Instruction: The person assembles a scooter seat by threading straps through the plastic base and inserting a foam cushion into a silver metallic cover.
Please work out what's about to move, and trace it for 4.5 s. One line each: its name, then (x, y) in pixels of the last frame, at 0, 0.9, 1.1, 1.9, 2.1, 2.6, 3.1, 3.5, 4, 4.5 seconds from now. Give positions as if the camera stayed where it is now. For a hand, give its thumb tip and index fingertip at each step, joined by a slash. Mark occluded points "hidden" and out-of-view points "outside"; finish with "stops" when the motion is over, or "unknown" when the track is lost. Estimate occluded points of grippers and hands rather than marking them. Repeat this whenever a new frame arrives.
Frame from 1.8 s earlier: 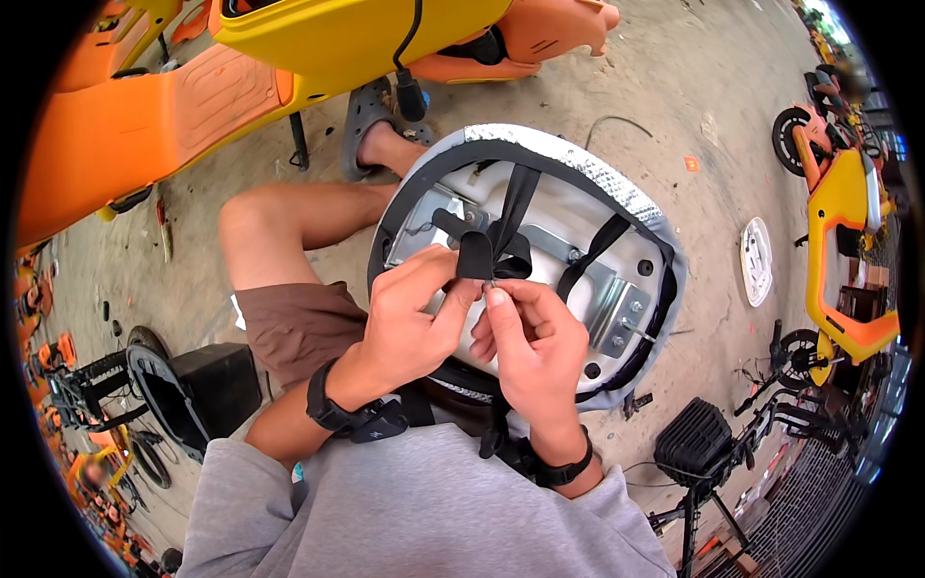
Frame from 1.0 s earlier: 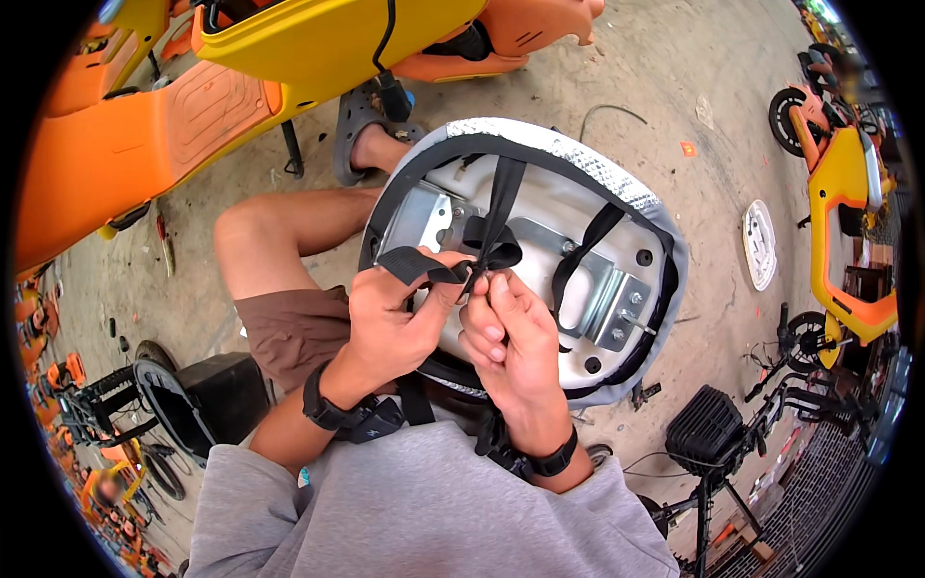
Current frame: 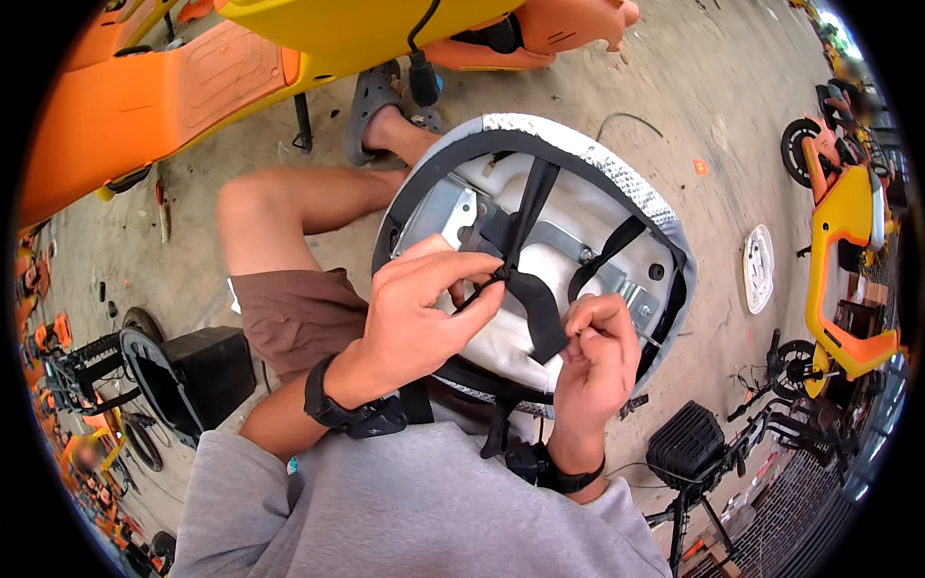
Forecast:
left hand: (494, 291)/(494, 262) (493, 278)/(508, 286) (494, 277)/(506, 289) (490, 284)/(507, 283) (486, 276)/(502, 288) (495, 277)/(504, 305) (509, 299)/(515, 299) (514, 302)/(515, 293) (519, 299)/(518, 288) (509, 300)/(511, 285)
right hand: (581, 327)/(577, 307) (522, 271)/(534, 282) (524, 269)/(532, 277) (522, 277)/(521, 274) (515, 289)/(520, 273) (530, 258)/(522, 268) (540, 242)/(531, 278) (537, 263)/(530, 271) (571, 319)/(564, 277) (547, 318)/(557, 309)

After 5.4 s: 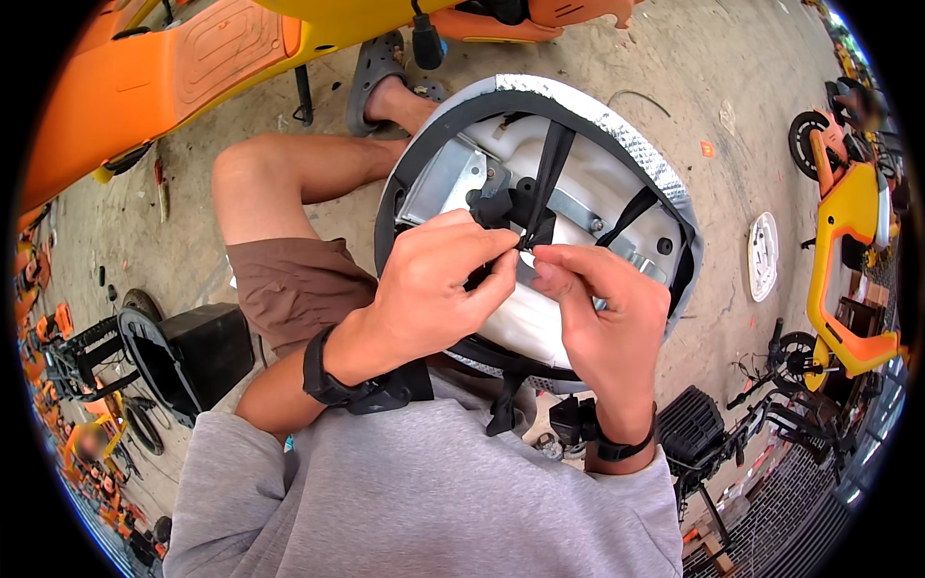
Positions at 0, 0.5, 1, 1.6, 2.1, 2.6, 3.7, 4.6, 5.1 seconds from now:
left hand: (503, 259)/(511, 240) (510, 261)/(519, 242) (518, 256)/(521, 234) (517, 254)/(520, 237) (514, 266)/(530, 248) (535, 260)/(542, 241) (527, 257)/(526, 248) (525, 260)/(523, 252) (527, 253)/(525, 240)
right hand: (547, 268)/(546, 253) (549, 255)/(537, 253) (576, 245)/(554, 228) (551, 258)/(563, 251) (544, 276)/(550, 282) (588, 240)/(577, 277) (565, 262)/(568, 249) (561, 265)/(563, 251) (552, 262)/(557, 253)

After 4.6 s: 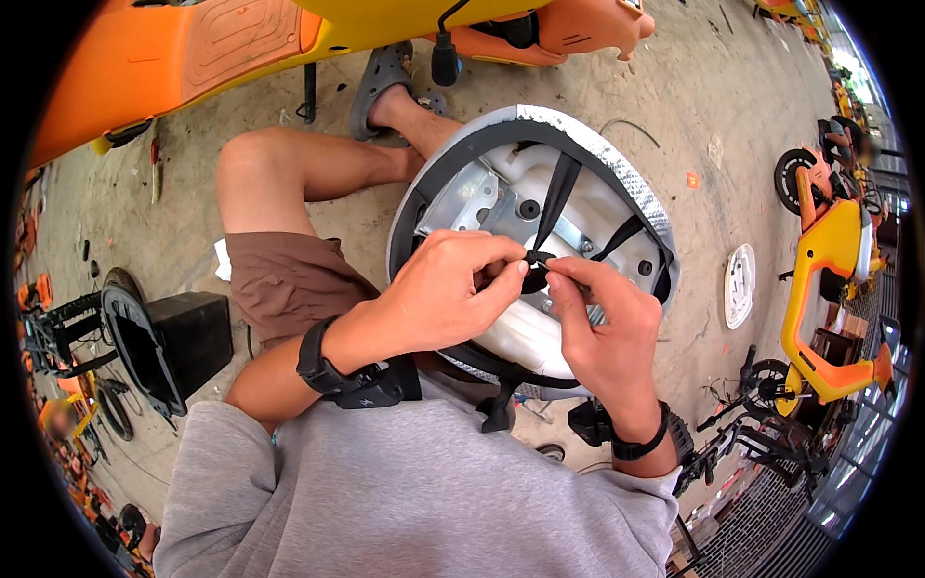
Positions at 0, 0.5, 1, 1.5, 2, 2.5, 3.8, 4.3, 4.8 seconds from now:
left hand: (521, 272)/(518, 266) (522, 267)/(521, 254) (519, 271)/(516, 265) (519, 281)/(525, 269) (530, 263)/(530, 250) (529, 266)/(525, 262) (535, 276)/(541, 261) (533, 269)/(529, 262) (532, 268)/(526, 263)
right hand: (552, 279)/(556, 267) (544, 276)/(550, 268) (537, 270)/(540, 262) (566, 269)/(545, 273) (573, 257)/(559, 257) (557, 274)/(559, 262) (587, 257)/(563, 268) (563, 278)/(567, 264) (558, 276)/(564, 263)

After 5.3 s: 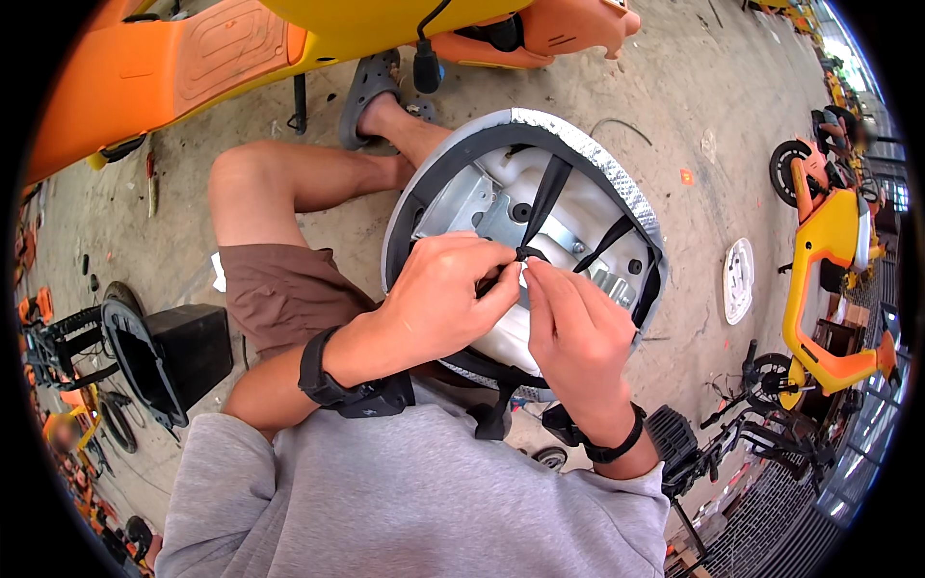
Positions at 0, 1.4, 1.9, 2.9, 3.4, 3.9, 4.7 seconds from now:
scooter seat with silver cover and black straps: (525, 254) (526, 252) (533, 252) (526, 254) (540, 252) (536, 252) (545, 258)
left hand: (515, 271)/(511, 258) (515, 280)/(513, 277) (517, 282)/(521, 267) (513, 288)/(522, 268) (511, 260)/(523, 235) (504, 253)/(516, 222) (494, 267)/(526, 235)
right hand: (535, 276)/(538, 265) (569, 255)/(550, 264) (536, 293)/(544, 279) (556, 271)/(552, 282) (527, 268)/(525, 258) (530, 278)/(551, 259) (493, 276)/(504, 263)

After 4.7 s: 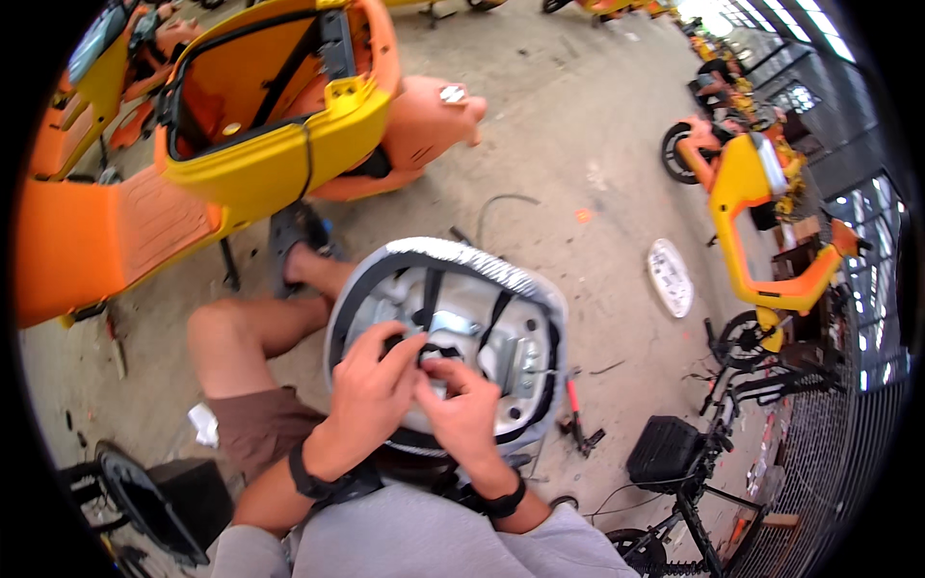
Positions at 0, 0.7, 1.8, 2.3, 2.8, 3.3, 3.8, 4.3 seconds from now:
scooter seat with silver cover and black straps: (447, 347) (460, 347) (428, 345) stops
left hand: (409, 367)/(422, 336) (396, 360)/(413, 340) (397, 354)/(403, 340) (402, 364)/(410, 335) (403, 360)/(410, 335) (401, 358)/(416, 334) stops
right hand: (414, 373)/(420, 361) (403, 370)/(410, 350) (416, 360)/(420, 349) (440, 389)/(425, 355) (439, 379)/(440, 352) (433, 369)/(433, 355) stops

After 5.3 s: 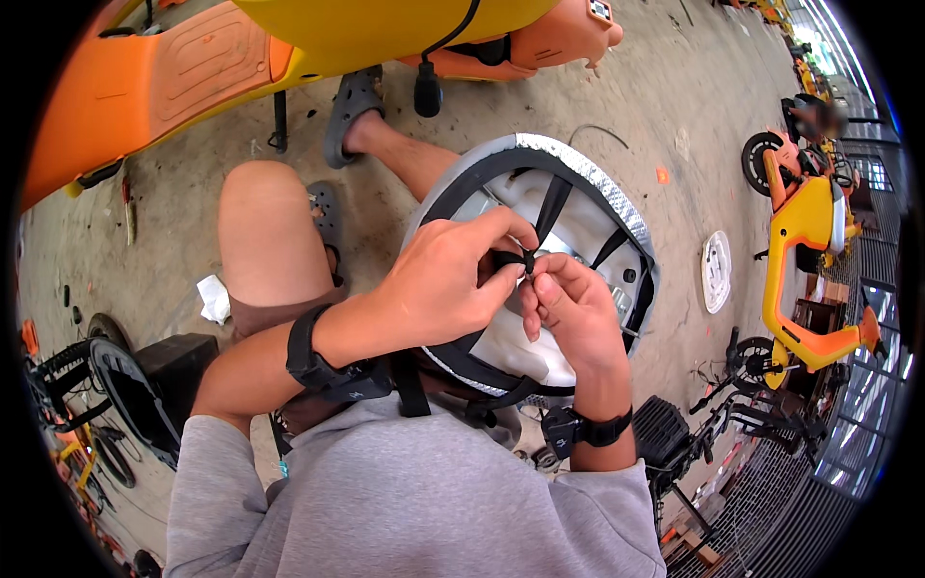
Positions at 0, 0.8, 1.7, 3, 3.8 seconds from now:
left hand: (511, 273)/(521, 248) (504, 286)/(531, 253) (524, 281)/(522, 270) (518, 292)/(518, 283) (523, 293)/(515, 285)
right hand: (542, 278)/(528, 273) (534, 301)/(530, 321) (549, 289)/(550, 283) (586, 267)/(571, 295) (546, 288)/(556, 275)

